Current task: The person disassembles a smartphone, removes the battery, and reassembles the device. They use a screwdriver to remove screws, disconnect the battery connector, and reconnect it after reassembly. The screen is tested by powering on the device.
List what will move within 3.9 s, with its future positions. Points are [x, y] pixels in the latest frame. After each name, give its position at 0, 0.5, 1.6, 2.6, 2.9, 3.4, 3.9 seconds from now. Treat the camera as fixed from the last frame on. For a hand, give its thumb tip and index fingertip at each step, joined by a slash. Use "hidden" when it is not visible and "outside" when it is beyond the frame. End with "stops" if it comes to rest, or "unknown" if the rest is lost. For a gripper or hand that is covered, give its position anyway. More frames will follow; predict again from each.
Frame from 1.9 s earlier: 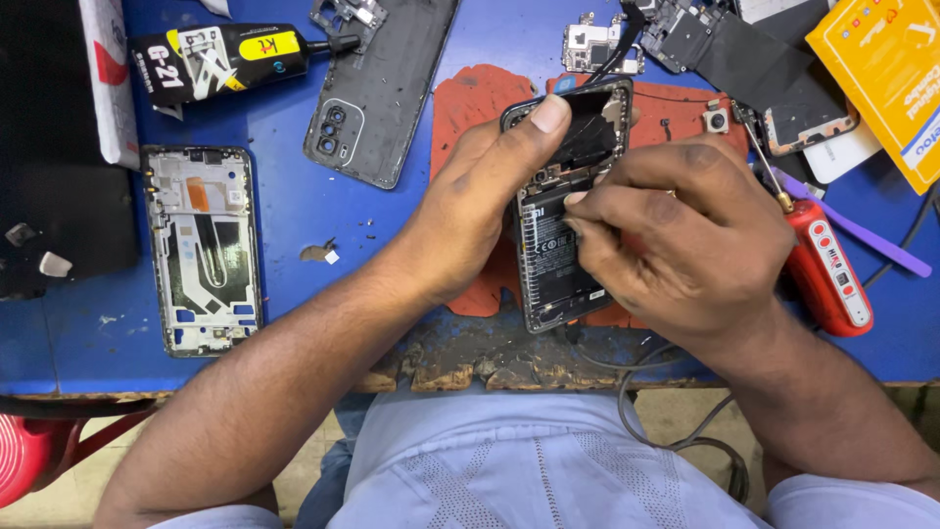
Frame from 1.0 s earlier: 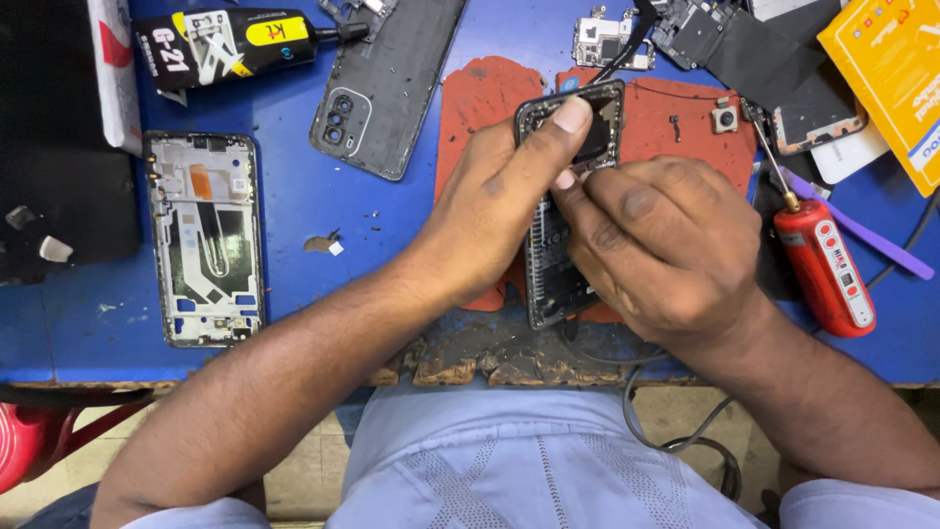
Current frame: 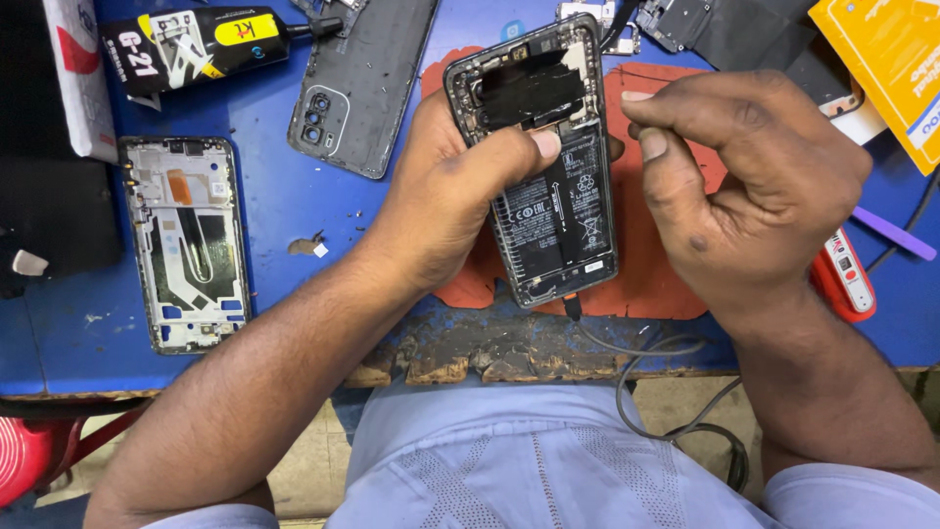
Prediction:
opened black smartphone: [538, 165] [533, 162] [548, 154] [547, 156] [539, 158] [551, 151] [550, 150]
left hand: [546, 143]/[575, 125] [539, 140]/[574, 118] [552, 139]/[571, 115] [557, 143]/[577, 119] [549, 139]/[567, 106] [548, 135]/[575, 108] [523, 158]/[574, 103]
right hand: [665, 133]/[656, 115] [654, 135]/[644, 114] [635, 135]/[642, 104] [632, 143]/[637, 109] [622, 142]/[629, 117] [632, 131]/[635, 89] [630, 132]/[632, 90]

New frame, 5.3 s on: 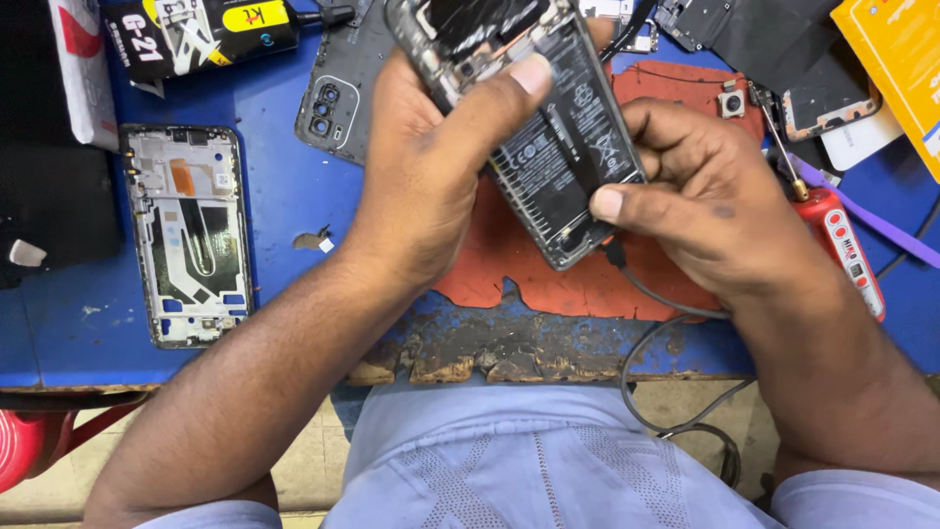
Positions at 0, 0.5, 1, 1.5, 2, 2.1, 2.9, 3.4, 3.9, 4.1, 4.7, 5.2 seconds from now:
opened black smartphone: [523, 112] [504, 93] [608, 58] [581, 54] [582, 32] [553, 43] [503, 34] outside [463, 4] [478, 11] [496, 28] [501, 42]
replacement screen with yellow backing: hidden hidden [602, 50] [576, 51] [576, 27] [546, 45] [499, 35] hidden hidden hidden hidden hidden
gray charging cable: [629, 359] [629, 359] [629, 359] [633, 365] [636, 353] [632, 354] [619, 341] [632, 339] [627, 317] [625, 317] [617, 322] [614, 320]
left hand: [525, 79]/[565, 40] [511, 92]/[545, 54] [538, 61]/outside [538, 65]/outside [558, 87]/outside [606, 139]/outside [549, 61]/outside outside outside outside/[523, 6] [524, 61]/outside [560, 86]/outside
right hand: [603, 198]/[578, 155] [576, 216]/[608, 66] [634, 143]/[645, 73] [624, 148]/[617, 96] [618, 142]/[630, 77] [621, 138]/[626, 67] [582, 160]/[614, 149] [634, 154]/[648, 154] [641, 150]/[647, 119] [633, 166]/[669, 133] [633, 146]/[669, 164] [610, 159]/[656, 150]

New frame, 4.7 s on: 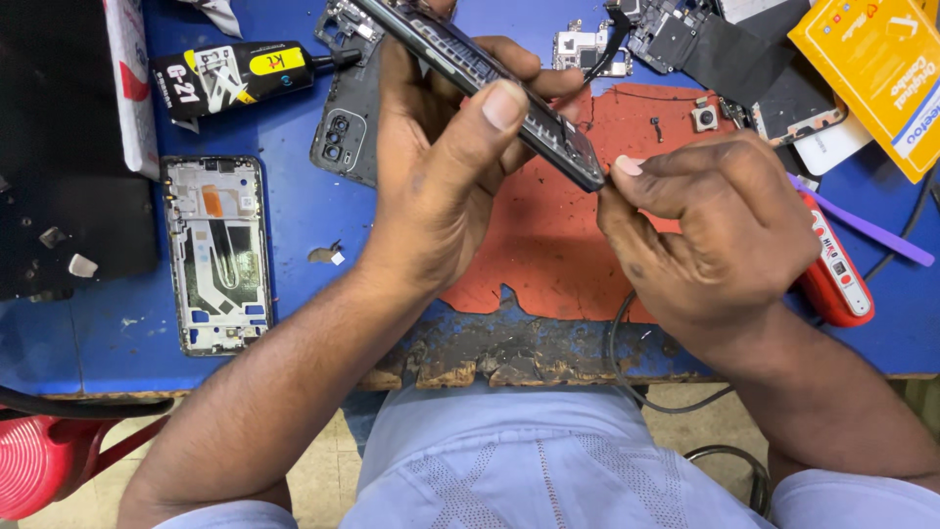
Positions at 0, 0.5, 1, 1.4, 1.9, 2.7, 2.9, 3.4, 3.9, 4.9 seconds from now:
opened black smartphone: [482, 76] [487, 87] [545, 91] [607, 77] [624, 72] [619, 79] [615, 81] [620, 88] [625, 87] [636, 109]
replacement screen with yellow backing: hidden hidden [539, 92] [527, 88] [533, 97] [528, 97] [528, 100] [525, 96] [529, 90] [545, 112]
left hand: [502, 103]/[454, 8] [538, 122]/[468, 17] [596, 182]/[530, 13] [566, 185]/[581, 46] [550, 209]/[599, 40] [544, 212]/[598, 41] [543, 212]/[596, 43] [533, 206]/[579, 50] [534, 171]/[569, 77] [539, 138]/[579, 116]
right hand: [613, 171]/[644, 185] [594, 183]/[631, 173] [615, 208]/[627, 143] [670, 191]/[654, 123] [673, 212]/[662, 125] [678, 216]/[660, 127] [675, 217]/[656, 124] [680, 208]/[651, 123] [684, 191]/[650, 118] [700, 173]/[650, 131]

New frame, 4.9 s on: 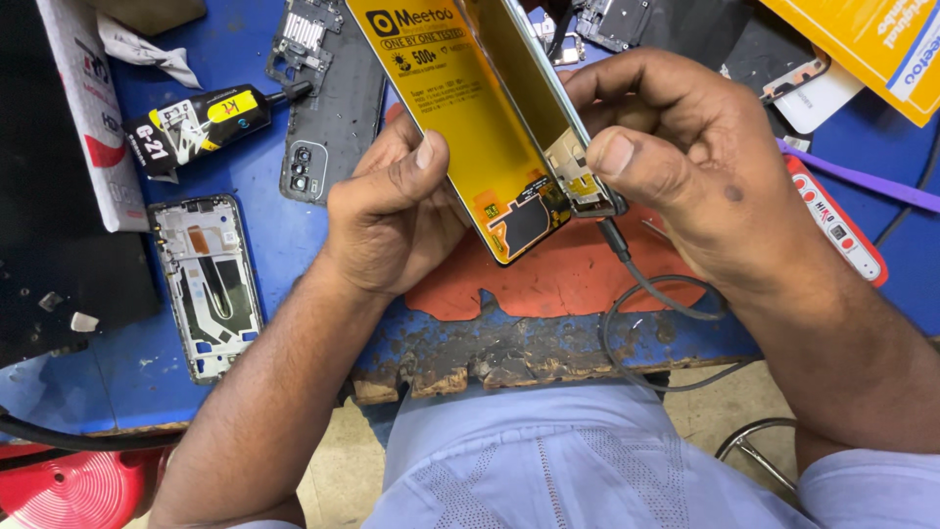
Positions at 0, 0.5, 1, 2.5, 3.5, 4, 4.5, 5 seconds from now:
opened black smartphone: [540, 91] [549, 92] [520, 99] [486, 97] [377, 127] [347, 129] [375, 136] [464, 179]
replacement screen with yellow backing: [452, 110] [451, 118] [448, 121] [482, 92] hidden hidden hidden hidden
gray charging cable: [609, 312] [609, 312] [609, 312] [609, 312] [609, 312] [608, 322] [657, 281] [660, 293]
left hand: [432, 141]/[503, 104] [430, 154]/[503, 99] [443, 181]/[498, 27] [468, 137]/[438, 60] [454, 145]/[417, 42] [369, 128]/[370, 29] [369, 125]/[401, 47] [437, 140]/[521, 152]
right hand: [603, 150]/[569, 109] [612, 163]/[567, 102] [584, 210]/[566, 99] [546, 164]/[526, 110] [481, 264]/[463, 184] [508, 245]/[526, 245] [594, 168]/[634, 158] [558, 167]/[566, 160]

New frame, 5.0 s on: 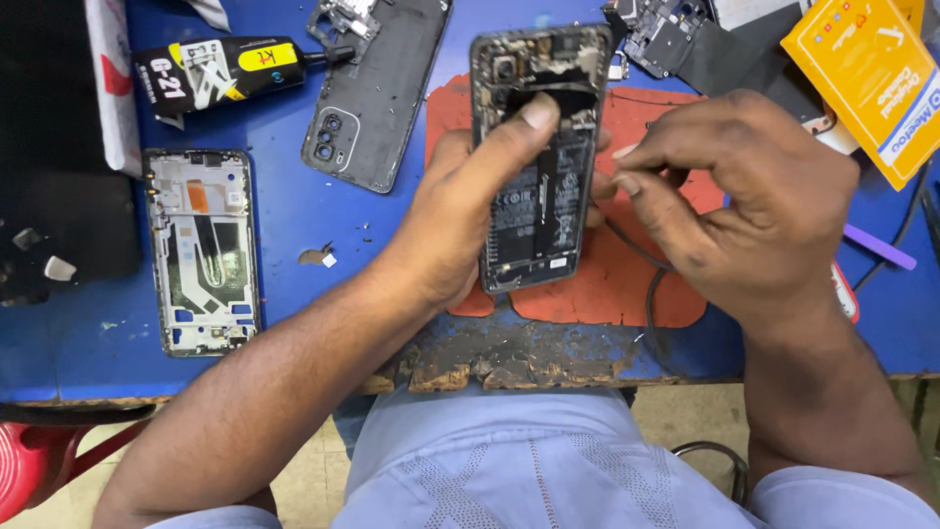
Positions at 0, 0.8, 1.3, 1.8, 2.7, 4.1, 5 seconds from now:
opened black smartphone: [538, 159] [570, 191] [571, 193] [581, 177] hidden [586, 172] [583, 197]
left hand: [534, 111]/[591, 142] [567, 145]/[597, 217] [573, 152]/[590, 222] [567, 148]/[608, 199] [584, 224]/[639, 205] [570, 135]/[638, 155] [579, 181]/[596, 227]
right hand: [631, 162]/[650, 155] [609, 168]/[626, 160] [614, 174]/[630, 169] [637, 168]/[673, 144] [712, 292]/[770, 281] [695, 190]/[765, 127] [629, 185]/[627, 153]

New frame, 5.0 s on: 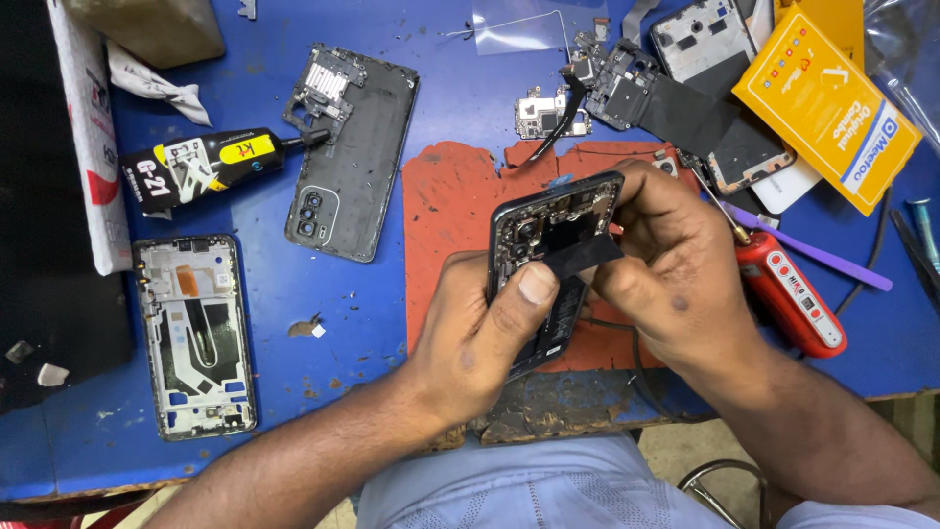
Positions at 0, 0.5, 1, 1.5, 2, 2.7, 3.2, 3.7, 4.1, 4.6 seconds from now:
opened black smartphone: [549, 279] [548, 269] [514, 255] [522, 254] [560, 280] [552, 295] stops
left hand: [539, 281]/[567, 304] [590, 308]/[562, 315] [540, 267]/[571, 232] [548, 269]/[561, 243] [561, 307]/[575, 275] [570, 322]/[567, 286] [577, 325]/[577, 298] [572, 317]/[571, 282] [573, 321]/[574, 296] [568, 319]/[582, 285]
right hand: [595, 262]/[590, 228] [569, 247]/[585, 221] [597, 226]/[590, 163] [585, 253]/[578, 235] [604, 197]/[645, 192] [595, 209]/[630, 211] [586, 217]/[646, 212] [589, 213]/[638, 216] [592, 211]/[640, 226] [606, 212]/[624, 206]

